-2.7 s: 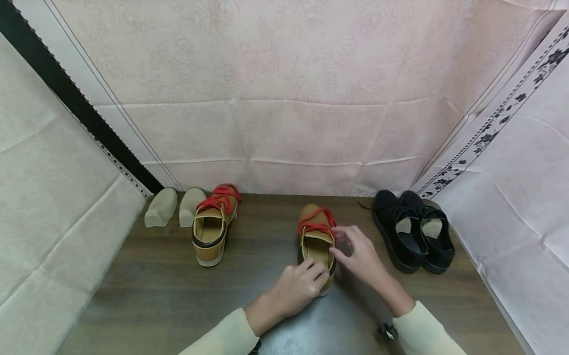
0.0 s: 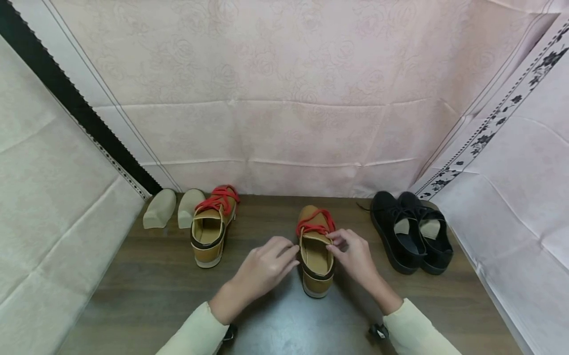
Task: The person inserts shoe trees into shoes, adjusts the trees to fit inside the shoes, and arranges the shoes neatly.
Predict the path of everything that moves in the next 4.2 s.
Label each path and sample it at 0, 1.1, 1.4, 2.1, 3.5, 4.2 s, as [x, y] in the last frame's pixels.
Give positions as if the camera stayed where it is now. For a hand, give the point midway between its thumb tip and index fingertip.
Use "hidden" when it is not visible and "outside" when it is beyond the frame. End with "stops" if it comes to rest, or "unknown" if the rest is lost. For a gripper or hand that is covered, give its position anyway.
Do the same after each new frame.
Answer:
left hand: [297, 255] [251, 229] [240, 224] [217, 213] [180, 196] [182, 206]

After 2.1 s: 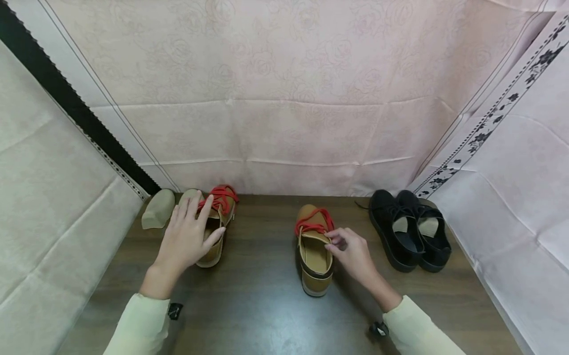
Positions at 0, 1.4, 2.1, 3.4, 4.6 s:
left hand: [215, 212] [178, 196] [181, 206] [183, 211] [171, 206]

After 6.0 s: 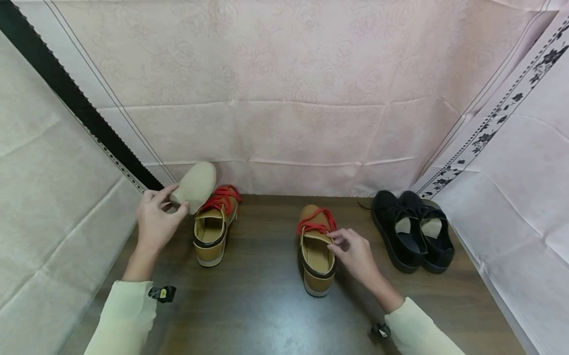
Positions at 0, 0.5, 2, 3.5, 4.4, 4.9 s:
beige shoe tree: [195, 186] [212, 190] [269, 229] [294, 255] [310, 256] [316, 255]
left hand: [180, 195] [196, 197] [253, 226] [281, 247] [303, 248] [310, 245]

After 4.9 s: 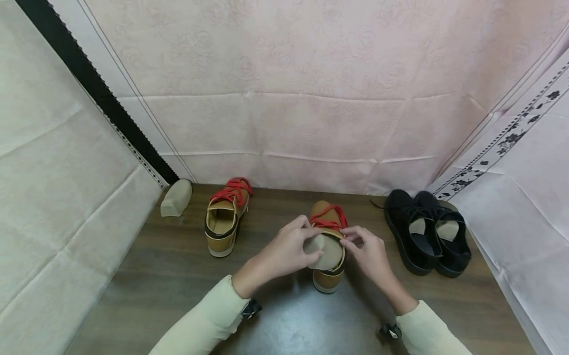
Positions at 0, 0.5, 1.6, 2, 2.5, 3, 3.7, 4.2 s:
left hand: [321, 242] [327, 243] stops

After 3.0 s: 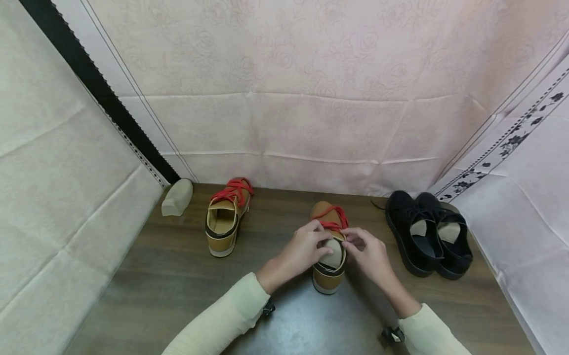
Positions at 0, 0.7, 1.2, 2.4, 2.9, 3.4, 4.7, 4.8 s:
left hand: [333, 245] [332, 241] [331, 242] [327, 240] [330, 240] [328, 237] [323, 236] [320, 234]

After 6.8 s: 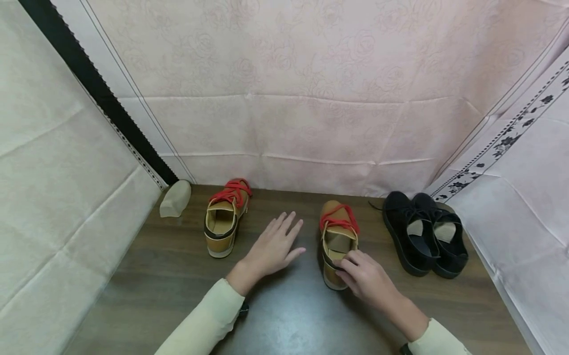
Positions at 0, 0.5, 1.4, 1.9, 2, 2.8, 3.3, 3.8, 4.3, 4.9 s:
tan shoe with red laces: [339, 244] [351, 241] [369, 235] [373, 232] stops
right hand: [333, 269] [345, 265] [366, 257] [373, 254] [375, 254] [379, 255] [376, 252] [365, 250] [351, 251] [330, 242]

